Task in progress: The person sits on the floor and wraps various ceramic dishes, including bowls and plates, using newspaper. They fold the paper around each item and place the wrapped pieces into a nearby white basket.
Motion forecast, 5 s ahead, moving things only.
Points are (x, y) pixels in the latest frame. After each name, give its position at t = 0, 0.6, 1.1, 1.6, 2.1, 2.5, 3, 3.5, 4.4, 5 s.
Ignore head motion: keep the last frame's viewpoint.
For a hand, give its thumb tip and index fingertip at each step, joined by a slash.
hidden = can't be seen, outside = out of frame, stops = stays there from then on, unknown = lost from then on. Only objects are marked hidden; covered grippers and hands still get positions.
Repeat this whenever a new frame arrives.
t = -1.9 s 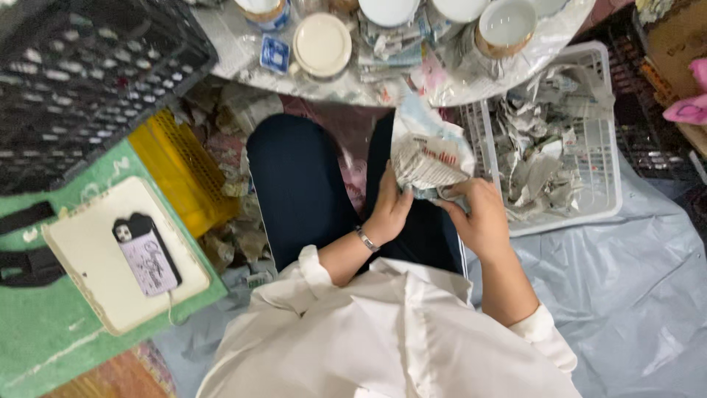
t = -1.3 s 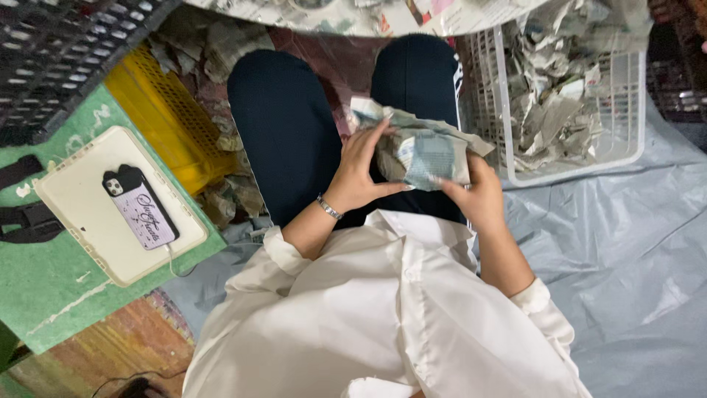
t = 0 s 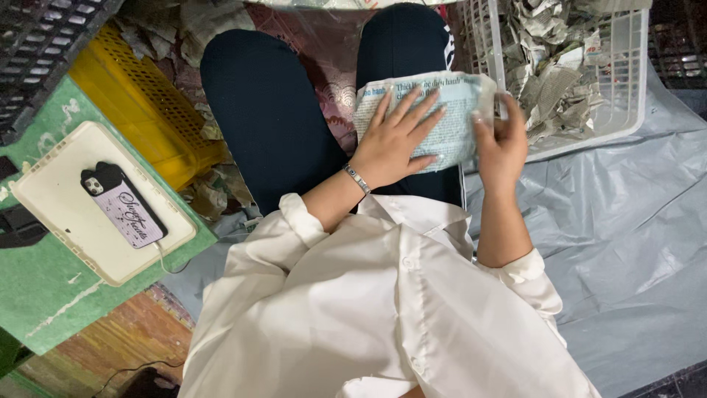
newspaper sheet with light blue panel and red headline: (429, 119) (447, 102) (411, 115) (398, 115) (405, 138) (407, 127) (414, 130) (373, 43) outside outside
left hand: (437, 161)/(444, 110) (435, 155)/(427, 100) (410, 160)/(381, 90) (413, 175)/(419, 123) (406, 181)/(405, 117) (393, 143)/(395, 108) (394, 136)/(374, 84) (358, 66)/(355, 43) outside outside
right hand: (474, 124)/(496, 99) (494, 111)/(483, 101) (412, 177)/(398, 147) (414, 184)/(408, 171) (442, 156)/(424, 143) (422, 125)/(441, 123) (436, 130)/(458, 120) (413, 43)/outside outside outside

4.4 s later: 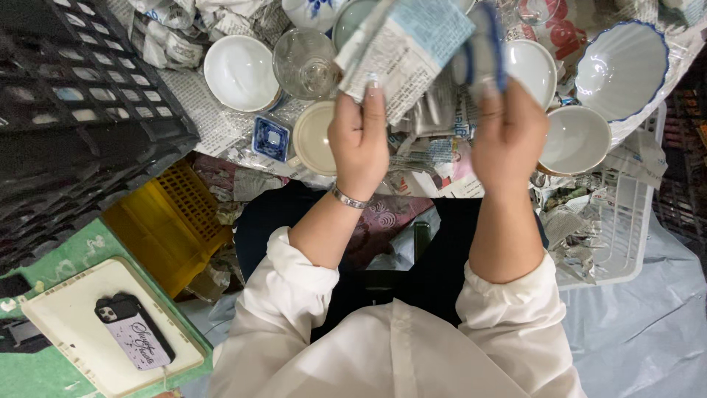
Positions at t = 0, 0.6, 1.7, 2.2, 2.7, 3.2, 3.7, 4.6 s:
newspaper sheet with light blue panel and red headline: (403, 50) (402, 77) hidden hidden hidden hidden hidden hidden
small white dish with blue rim: (484, 50) (449, 58) (413, 73) stops
newspaper sheet with small blue logo: hidden hidden outside outside outside outside (272, 17) (506, 13)
left hand: (374, 96)/(377, 77) (411, 108)/(398, 107) (372, 120)/(358, 92) (321, 108)/(303, 77) (326, 93)/(311, 60) (276, 65)/(236, 15) (305, 62)/(322, 34) (290, 64)/(245, 38)
right hand: (485, 83)/(493, 84) (432, 115)/(439, 71) (427, 69)/(432, 21) outside outside outside outside (683, 49)/(696, 15)

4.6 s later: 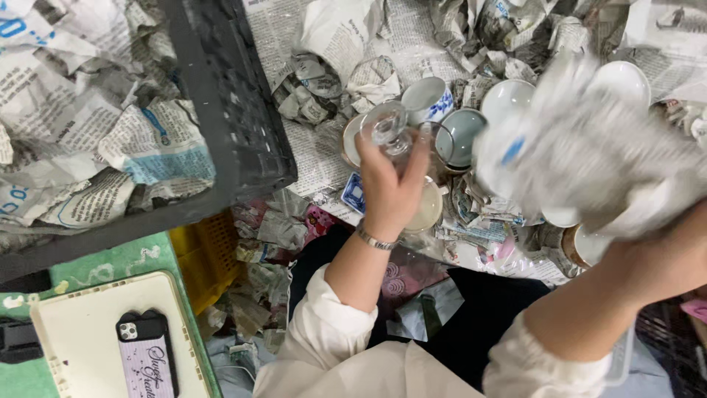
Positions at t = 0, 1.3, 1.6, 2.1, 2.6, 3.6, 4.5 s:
newspaper sheet with small blue logo: (591, 149) (614, 215) (524, 302) (474, 358) (477, 357) (481, 359) (484, 364)
left hand: (427, 142)/(395, 116) (412, 41)/(413, 32) (484, 352)/(493, 340) (456, 395)/(484, 356) outside/(493, 356) (453, 367)/(468, 334) (445, 354)/(474, 353)
right hand: (703, 200)/outside (691, 256)/(689, 230) (579, 318)/(568, 302) outside/(523, 376) outside (495, 324)/(509, 321) (492, 384)/(484, 366)

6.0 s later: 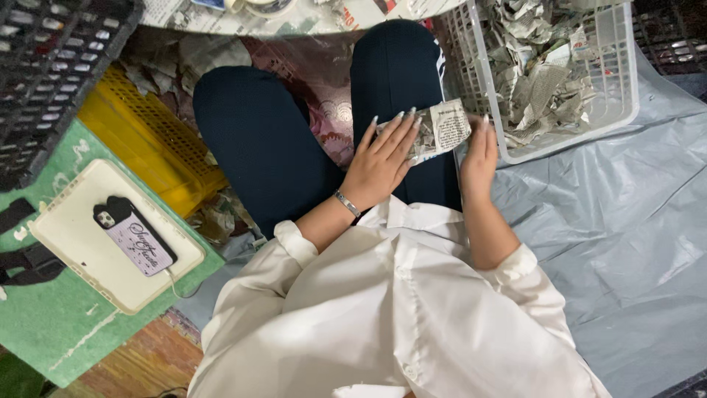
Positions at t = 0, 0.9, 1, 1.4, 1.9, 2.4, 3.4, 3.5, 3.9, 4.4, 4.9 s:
newspaper sheet with small blue logo: (431, 130) (411, 134) (412, 126) (406, 95) outside outside hidden hidden hidden hidden hidden
left hand: (411, 163)/(417, 125) (394, 161)/(400, 141) (402, 154)/(395, 145) (391, 127)/(363, 84) outside outside outside outside outside outside outside
right hand: (478, 126)/(466, 118) (425, 161)/(424, 146) (425, 144)/(429, 135) (426, 106)/(448, 76) outside outside outside outside outside outside outside

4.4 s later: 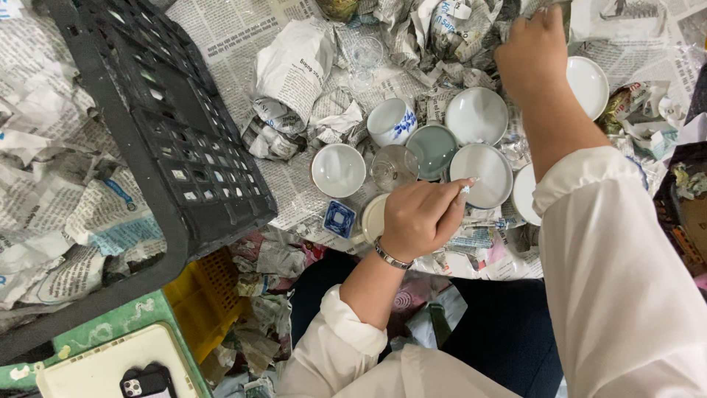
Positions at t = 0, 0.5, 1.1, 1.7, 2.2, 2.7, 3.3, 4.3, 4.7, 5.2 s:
newspaper-wrapped cup: (541, 11) (545, 42) (497, 239) (504, 239) (497, 234) (494, 234) (495, 236) (495, 229) (480, 216) (491, 113)
crumpled newspaper wad: hidden hidden hidden hidden hidden hidden (523, 230) (600, 268) (551, 276) (526, 178)
left hand: (460, 194)/(468, 181) (457, 185)/(450, 157) (482, 238)/(484, 217) (480, 232)/(492, 220) (476, 230)/(486, 212) (470, 229)/(485, 210) (467, 226)/(479, 206) (473, 233)/(468, 199) (459, 216)/(443, 186) (471, 229)/(441, 216)
right hand: (514, 59)/(518, 60) (576, 85)/(575, 68) (513, 259)/(526, 236) (514, 240)/(531, 245) (504, 247)/(526, 234) (507, 239)/(523, 234) (507, 252)/(527, 233) (653, 267)/(671, 245) (539, 293)/(575, 242) (523, 139)/(537, 120)

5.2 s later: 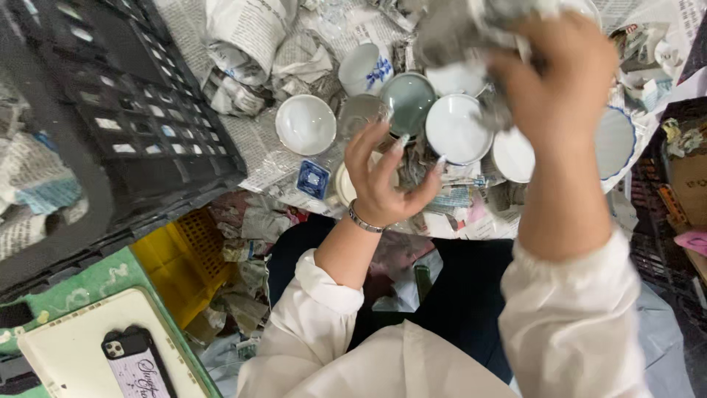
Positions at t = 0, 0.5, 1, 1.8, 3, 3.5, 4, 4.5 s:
newspaper-wrapped cup: (458, 31) (412, 11) (405, 17) stops
crumpled newspaper wad: (497, 108) hidden hidden (477, 327) (575, 297) hidden hidden hidden
left hand: (437, 165)/(398, 146) (412, 158)/(401, 148) (412, 158)/(405, 145) (459, 325)/(455, 320) (455, 346)/(463, 337) (409, 304)/(415, 294) (382, 226)/(387, 207) (343, 215)/(341, 191)
right hand: (495, 65)/(509, 38) (412, 14)/outside (432, 41)/outside (464, 348)/(498, 300) (572, 289)/(570, 288) (524, 214)/(555, 203) (693, 243)/outside (412, 73)/(412, 37)

